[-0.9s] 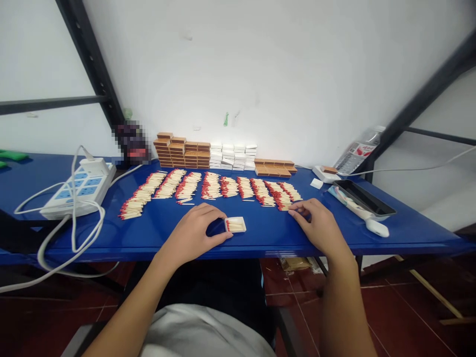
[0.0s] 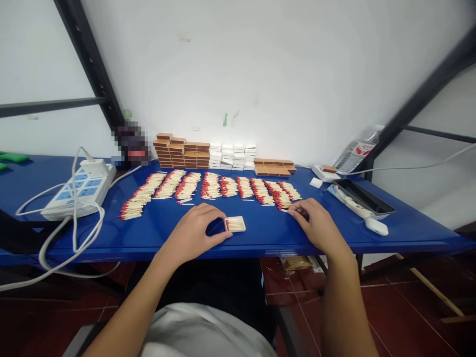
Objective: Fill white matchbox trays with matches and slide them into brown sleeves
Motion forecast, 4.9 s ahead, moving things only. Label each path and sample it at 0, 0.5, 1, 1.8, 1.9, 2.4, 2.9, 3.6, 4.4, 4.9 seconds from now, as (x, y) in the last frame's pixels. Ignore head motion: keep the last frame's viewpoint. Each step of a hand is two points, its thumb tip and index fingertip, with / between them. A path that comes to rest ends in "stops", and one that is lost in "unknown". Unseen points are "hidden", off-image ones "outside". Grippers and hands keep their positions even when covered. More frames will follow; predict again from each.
small bunch of red-tipped matches: (286, 209) (285, 211) (283, 211) (283, 212) (282, 214) (259, 217) (235, 223) hidden hidden hidden
right hand: (291, 210)/(290, 213) (291, 211)/(291, 214) (289, 212)/(289, 214) (287, 213)/(289, 217) (287, 213)/(290, 219) (266, 214)/(267, 220) (244, 222)/(242, 226) (291, 209)/(290, 211) (288, 212)/(292, 217) (292, 212)/(293, 216)

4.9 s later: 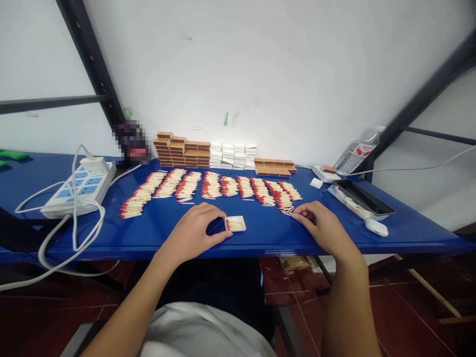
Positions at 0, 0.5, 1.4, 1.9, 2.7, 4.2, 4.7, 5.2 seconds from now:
small bunch of red-tipped matches: (287, 213) (283, 216) (237, 222) hidden hidden hidden hidden hidden
right hand: (292, 212)/(293, 216) (288, 213)/(290, 220) (251, 218)/(248, 221) (297, 213)/(295, 213) (292, 213)/(293, 218) stops

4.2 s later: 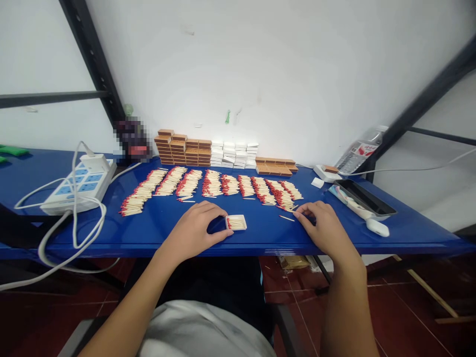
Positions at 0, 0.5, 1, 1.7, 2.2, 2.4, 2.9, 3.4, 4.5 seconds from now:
small bunch of red-tipped matches: (289, 211) (290, 211) (288, 215) (281, 218) (240, 220) (235, 222) hidden hidden hidden
small bunch of red-tipped matches: hidden hidden hidden hidden hidden hidden (292, 210) (280, 218) (289, 215)
right hand: (295, 211)/(296, 216) (297, 212)/(295, 215) (294, 213)/(294, 218) (285, 217)/(286, 222) (251, 218)/(250, 221) (240, 222)/(238, 227) (298, 210)/(299, 212) (285, 219)/(290, 224) (291, 214)/(292, 218)

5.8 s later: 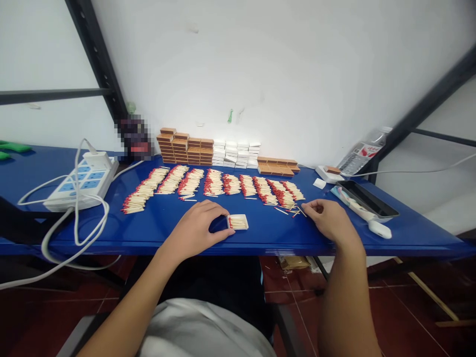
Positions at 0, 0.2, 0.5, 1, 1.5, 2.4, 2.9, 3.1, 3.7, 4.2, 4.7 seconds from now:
small bunch of red-tipped matches: (300, 208) (298, 210) (300, 209) (278, 211) (266, 212) hidden hidden hidden hidden hidden hidden
right hand: (302, 205)/(305, 214) (300, 211)/(307, 219) (302, 211)/(305, 217) (286, 213)/(287, 216) (273, 212)/(274, 218) (286, 210)/(284, 214) (303, 214)/(301, 217) (304, 214)/(303, 218) (295, 215)/(298, 219) (299, 215)/(303, 222) (299, 216)/(302, 222)

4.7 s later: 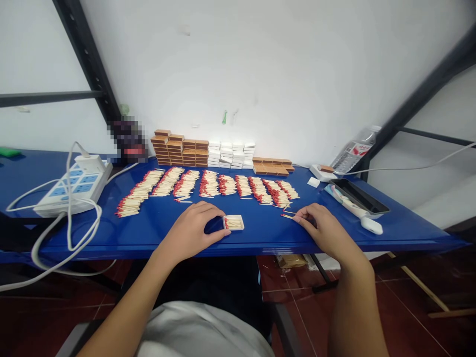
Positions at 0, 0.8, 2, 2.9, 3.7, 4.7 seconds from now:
small bunch of red-tipped matches: (288, 216) (234, 218) hidden hidden hidden hidden
small bunch of red-tipped matches: hidden hidden (286, 209) (288, 211) (266, 212) (233, 219)
right hand: (294, 215)/(297, 221) (243, 216)/(244, 221) (293, 209)/(289, 208) (293, 210)/(293, 214) (273, 212)/(276, 218) (238, 217)/(237, 221)

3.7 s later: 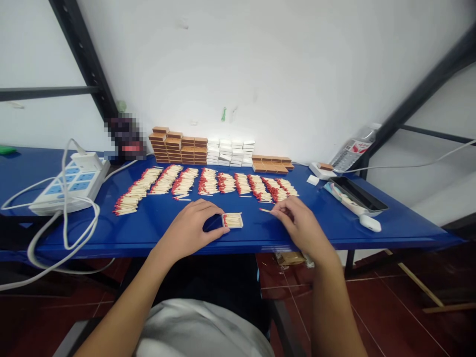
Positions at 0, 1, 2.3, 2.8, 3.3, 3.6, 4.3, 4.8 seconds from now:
small bunch of red-tipped matches: (266, 210) (232, 217) (231, 216) hidden hidden hidden hidden hidden
right hand: (272, 210)/(275, 216) (237, 215)/(236, 219) (243, 215)/(234, 216) (280, 205)/(279, 203) (285, 207)/(289, 213) (280, 205)/(284, 210) stops

